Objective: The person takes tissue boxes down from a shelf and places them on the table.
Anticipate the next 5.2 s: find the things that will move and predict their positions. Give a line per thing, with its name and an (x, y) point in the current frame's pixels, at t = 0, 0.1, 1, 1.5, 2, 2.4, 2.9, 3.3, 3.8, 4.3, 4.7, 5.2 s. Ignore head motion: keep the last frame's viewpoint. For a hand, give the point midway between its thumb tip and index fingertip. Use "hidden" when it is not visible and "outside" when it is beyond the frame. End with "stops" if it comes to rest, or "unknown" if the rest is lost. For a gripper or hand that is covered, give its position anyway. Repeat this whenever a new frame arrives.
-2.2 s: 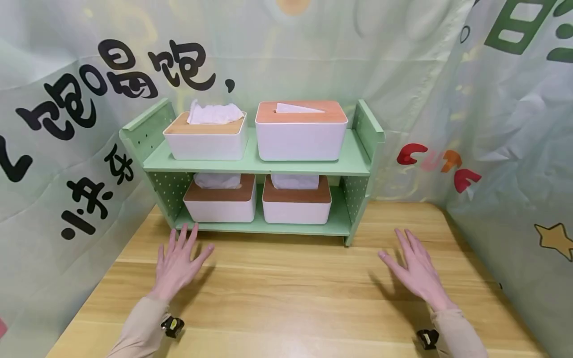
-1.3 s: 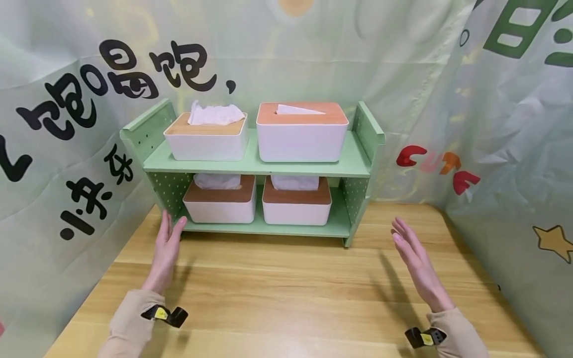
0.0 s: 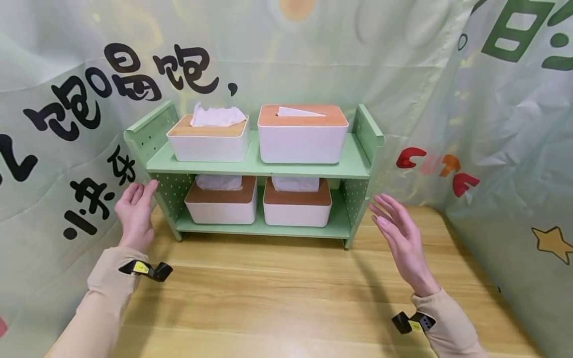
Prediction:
left hand: (146, 181) (145, 179) (141, 162) (145, 158) stops
right hand: (387, 208) (386, 206) (374, 184) (368, 174) (361, 161) (356, 153) (352, 147) (344, 140) (339, 128) (334, 122) (331, 117) (333, 115)

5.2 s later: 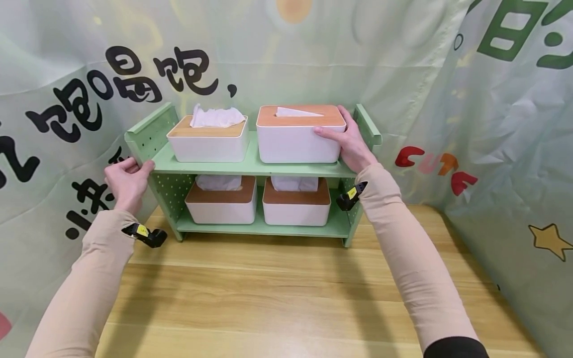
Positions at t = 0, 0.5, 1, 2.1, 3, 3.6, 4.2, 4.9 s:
large white tissue box with orange wooden lid: (301, 134) (300, 134) (300, 134) (298, 137) (298, 140) (300, 141) (307, 147) (323, 160)
right hand: (331, 115) (330, 116) (330, 116) (325, 121) (332, 122) (335, 122) (341, 129) (360, 138)

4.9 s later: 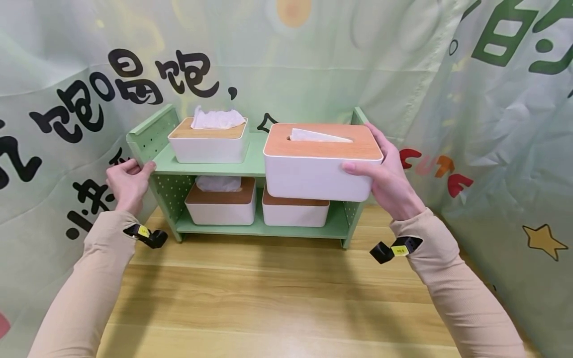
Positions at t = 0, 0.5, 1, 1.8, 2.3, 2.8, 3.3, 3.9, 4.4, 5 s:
large white tissue box with orange wooden lid: (322, 161) (333, 169) (350, 178) (373, 202) (384, 214) (396, 224) (408, 234) (414, 240) (412, 242) (406, 233)
right hand: (358, 140) (369, 150) (386, 161) (409, 190) (421, 206) (433, 217) (445, 230) (449, 236) (443, 235) (437, 224)

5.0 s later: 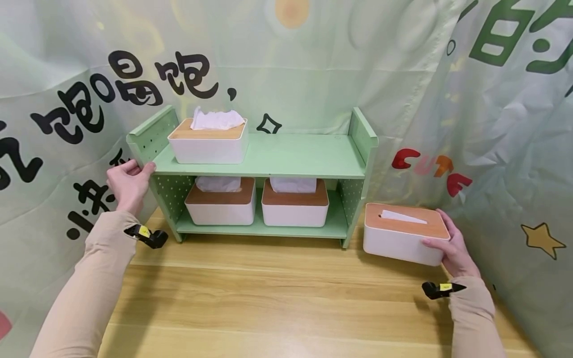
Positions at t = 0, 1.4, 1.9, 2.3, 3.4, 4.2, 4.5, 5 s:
large white tissue box with orange wooden lid: (406, 233) (394, 229) (394, 228) (396, 230) (394, 229) (391, 223) stops
right hand: (436, 224) (424, 219) (424, 222) (426, 228) (424, 217) (421, 210) stops

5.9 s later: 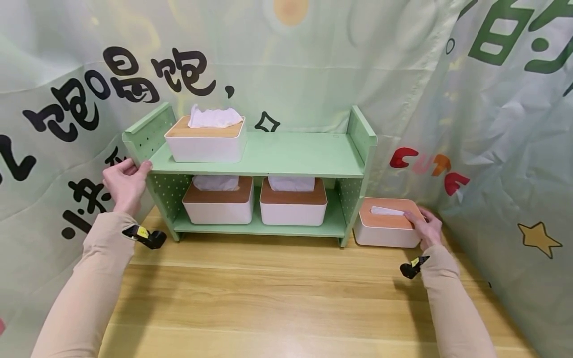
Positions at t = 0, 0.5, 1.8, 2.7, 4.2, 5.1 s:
right hand: (419, 210) (423, 210) (434, 199) (437, 181) (373, 165) (308, 161)

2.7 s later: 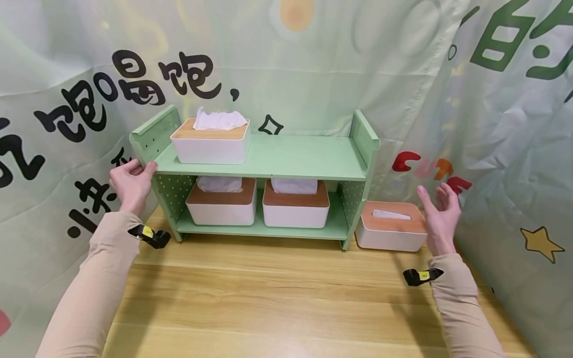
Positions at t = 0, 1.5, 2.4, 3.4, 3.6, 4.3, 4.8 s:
right hand: (439, 185) (376, 167) (312, 163) (267, 144) (260, 142) (241, 130) (241, 129)

